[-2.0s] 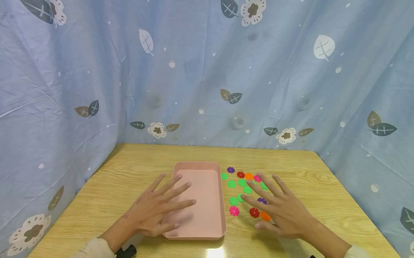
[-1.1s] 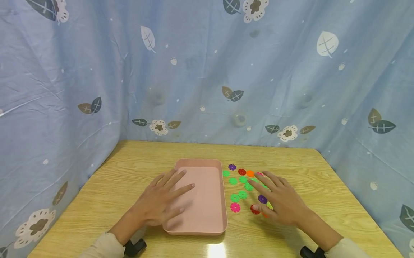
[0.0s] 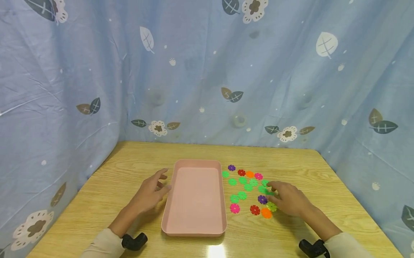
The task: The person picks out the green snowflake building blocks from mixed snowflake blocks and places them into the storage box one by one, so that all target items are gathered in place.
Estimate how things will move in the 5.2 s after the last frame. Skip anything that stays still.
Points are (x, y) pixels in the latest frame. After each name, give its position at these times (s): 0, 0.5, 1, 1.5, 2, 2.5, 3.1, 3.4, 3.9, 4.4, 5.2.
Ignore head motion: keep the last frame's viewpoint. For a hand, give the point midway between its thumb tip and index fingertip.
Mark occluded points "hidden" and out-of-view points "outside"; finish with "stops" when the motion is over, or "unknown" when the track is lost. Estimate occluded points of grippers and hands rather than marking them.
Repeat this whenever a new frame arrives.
green snowflake block: (270, 193) (269, 195) (269, 193) (251, 186) (234, 179) (216, 176) (192, 176) (188, 177) (181, 178) (180, 183) (179, 184)
right hand: (268, 193) (271, 199) (270, 195) (255, 187) (235, 180) (217, 176) (194, 175) (190, 177) (184, 179) stops

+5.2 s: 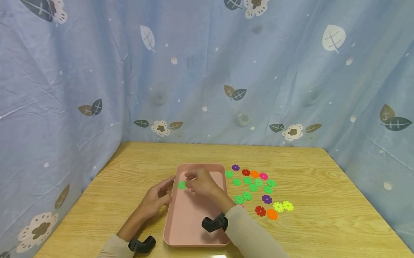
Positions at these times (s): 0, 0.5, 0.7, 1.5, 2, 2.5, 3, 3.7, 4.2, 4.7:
green snowflake block: (230, 174) (230, 174) (230, 174) (230, 174) (230, 174) (229, 174) (232, 177) (233, 175) (226, 170) (219, 172)
right hand: (185, 180) (199, 176) (206, 174) (226, 170) (231, 170) (228, 175) (229, 177) (232, 174) (226, 169) (221, 171)

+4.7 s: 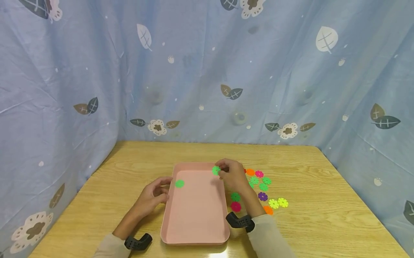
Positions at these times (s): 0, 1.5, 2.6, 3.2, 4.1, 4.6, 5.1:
green snowflake block: (216, 170) (192, 185) (189, 186) stops
right hand: (218, 169) (196, 188) (189, 189) (201, 178) (238, 166) (260, 171) (268, 178)

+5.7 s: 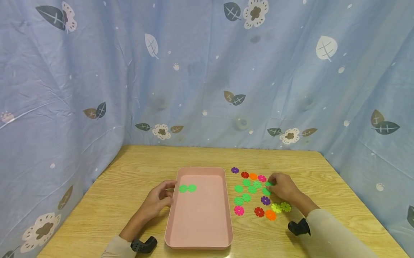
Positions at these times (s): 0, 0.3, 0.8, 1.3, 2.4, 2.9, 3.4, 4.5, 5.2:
green snowflake block: (269, 185) (269, 183) (268, 180) (254, 178) (217, 176) (208, 183) (205, 184) (200, 189) (200, 187)
right hand: (270, 186) (270, 186) (267, 181) (254, 178) (218, 175) (210, 182) (207, 184) (202, 192) (202, 191)

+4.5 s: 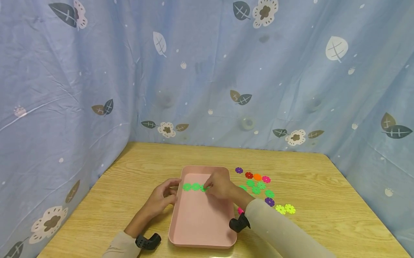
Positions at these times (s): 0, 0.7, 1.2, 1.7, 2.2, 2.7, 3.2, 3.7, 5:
green snowflake block: (270, 193) (270, 193) (270, 193) (270, 193) (270, 193) (270, 193) (269, 193) (268, 191) (248, 182)
right hand: (206, 191) (206, 190) (212, 190) (230, 184) (257, 184) (266, 192) (267, 194) (267, 193) (249, 182)

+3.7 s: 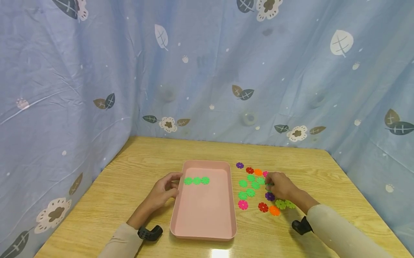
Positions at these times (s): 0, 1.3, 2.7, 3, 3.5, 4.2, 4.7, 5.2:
green snowflake block: (269, 186) (249, 177) (218, 176) (216, 178) (215, 181) stops
right hand: (268, 188) (250, 177) (219, 175) (220, 177) (218, 181) (217, 182) (212, 176) (223, 166)

